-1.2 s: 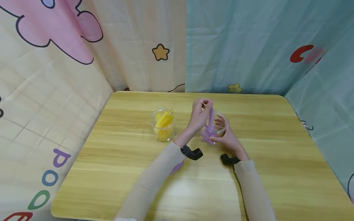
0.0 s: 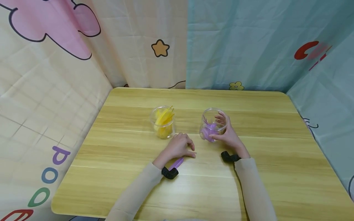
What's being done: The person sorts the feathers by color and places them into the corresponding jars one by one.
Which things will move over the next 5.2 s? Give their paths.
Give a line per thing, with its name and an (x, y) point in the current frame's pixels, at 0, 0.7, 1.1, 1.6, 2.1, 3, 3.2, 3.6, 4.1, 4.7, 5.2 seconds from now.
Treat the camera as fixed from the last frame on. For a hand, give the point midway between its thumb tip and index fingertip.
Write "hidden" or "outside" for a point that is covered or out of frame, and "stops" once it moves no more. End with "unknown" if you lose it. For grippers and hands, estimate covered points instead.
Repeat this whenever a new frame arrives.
purple feather: hidden hidden (203, 128) (213, 117) hidden hidden hidden hidden hidden hidden hidden
purple feather: hidden hidden (181, 155) hidden hidden hidden hidden hidden (195, 134) hidden hidden
left hand: (193, 155) (200, 146) (209, 116) (212, 101) (202, 112) (188, 158) (188, 159) (189, 158) (202, 119) (209, 101) (194, 142)

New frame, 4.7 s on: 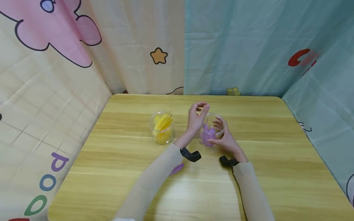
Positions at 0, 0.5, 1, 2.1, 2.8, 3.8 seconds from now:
purple feather: (177, 169) (177, 169) hidden (191, 147) (211, 118) hidden
left hand: (206, 105) (192, 146) (188, 166) (201, 136) (212, 102) (198, 121)

